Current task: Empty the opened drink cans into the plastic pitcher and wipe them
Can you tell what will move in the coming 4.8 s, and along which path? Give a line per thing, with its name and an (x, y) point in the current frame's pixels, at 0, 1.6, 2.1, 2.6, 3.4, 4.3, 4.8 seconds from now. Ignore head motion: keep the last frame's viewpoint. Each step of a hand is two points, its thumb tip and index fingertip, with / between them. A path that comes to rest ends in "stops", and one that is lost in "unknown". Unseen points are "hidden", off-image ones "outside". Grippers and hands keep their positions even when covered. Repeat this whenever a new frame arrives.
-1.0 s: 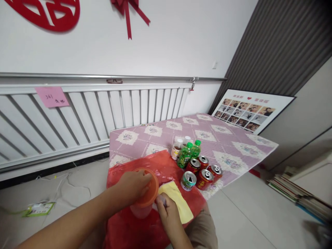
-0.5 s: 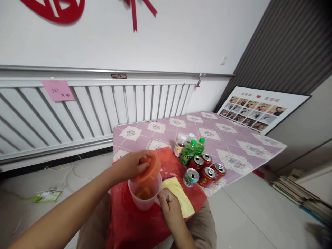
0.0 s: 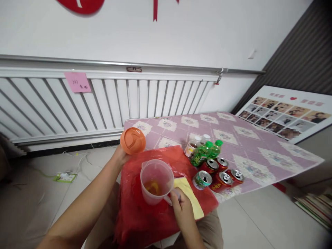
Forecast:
orange pitcher lid: (133, 141) (130, 169) stops
teal drink can: (202, 181) (202, 181) (200, 179) (201, 178) (182, 164) (175, 164) (170, 164)
left hand: (135, 136)/(138, 138) (127, 182)/(127, 176) unknown
right hand: (171, 189)/(170, 199) (204, 187)/(208, 180) (200, 182)/(203, 171) (197, 179)/(207, 165) (175, 165)/(192, 142) (172, 173)/(174, 149) (173, 173)/(169, 152)

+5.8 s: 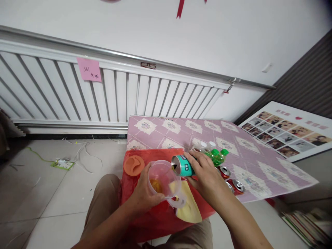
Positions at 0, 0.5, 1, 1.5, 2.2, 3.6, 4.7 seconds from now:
teal drink can: (183, 166) (181, 167) (176, 168) (169, 165) (169, 164) (161, 158) (136, 143)
left hand: (161, 196)/(151, 164) (161, 196)/(151, 164) (162, 196)/(151, 164) (162, 195)/(151, 163) (163, 195)/(151, 163) (163, 168)/(154, 138) (137, 145)/(135, 134)
right hand: (187, 171)/(182, 153) (187, 170)/(180, 154) (182, 167)/(172, 159) (174, 168)/(164, 162) (175, 168)/(164, 162) (164, 165)/(165, 148) (202, 210)/(204, 197)

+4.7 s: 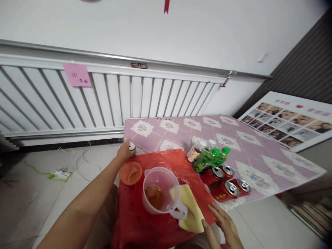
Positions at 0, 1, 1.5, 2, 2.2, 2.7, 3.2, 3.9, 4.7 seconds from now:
red can with silver top: (226, 192) (232, 195) (232, 196) (239, 199) (234, 198) (197, 185) (180, 177) (176, 181) (170, 184)
left hand: (133, 151)/(130, 139) (125, 180)/(120, 167) (128, 209)/(124, 195) (129, 210)/(125, 194) (131, 207)/(126, 187) (154, 208)/(140, 174) (157, 204)/(147, 170) stops
right hand: (205, 221)/(206, 206) (224, 197)/(235, 194) (221, 193)/(231, 192) (222, 195)/(238, 196) (217, 195)/(234, 192) (187, 188)/(200, 169) (184, 181)/(181, 161) (190, 181)/(176, 166) (182, 179)/(170, 170)

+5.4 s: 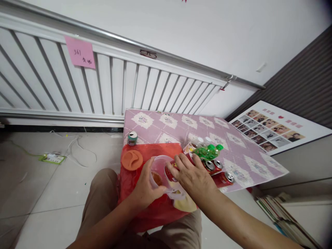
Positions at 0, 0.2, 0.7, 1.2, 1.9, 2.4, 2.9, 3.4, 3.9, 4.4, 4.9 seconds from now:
red can with silver top: (174, 169) (174, 169) (174, 169) (186, 168) (180, 149) (153, 132) (143, 137) stops
red can with black rim: (209, 166) (209, 166) (209, 166) (209, 166) (209, 166) (209, 166) (209, 166) (209, 166) (211, 170) (210, 169) (215, 170)
left hand: (162, 188)/(155, 159) (162, 187)/(155, 159) (162, 188)/(154, 159) (162, 188)/(154, 158) (187, 163)/(192, 138) (157, 132)/(157, 124) (147, 138)/(146, 132) (150, 138)/(149, 129) unknown
right hand: (178, 170)/(169, 163) (178, 171)/(168, 163) (181, 169)/(170, 161) (193, 177)/(192, 157) (185, 158)/(194, 139) (197, 172)/(204, 159) unknown

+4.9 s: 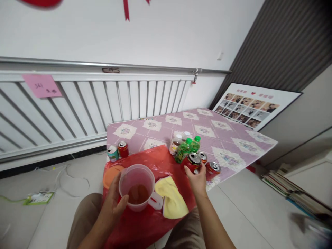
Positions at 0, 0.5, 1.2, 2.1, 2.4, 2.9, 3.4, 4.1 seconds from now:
red can with black rim: (192, 163) (169, 167) (150, 172) (137, 178) (134, 180) stops
right hand: (186, 165)/(197, 160) (171, 174)/(174, 154) (164, 173)/(151, 159) (146, 171)/(140, 167) (143, 173)/(138, 169) (142, 174)/(136, 170) stops

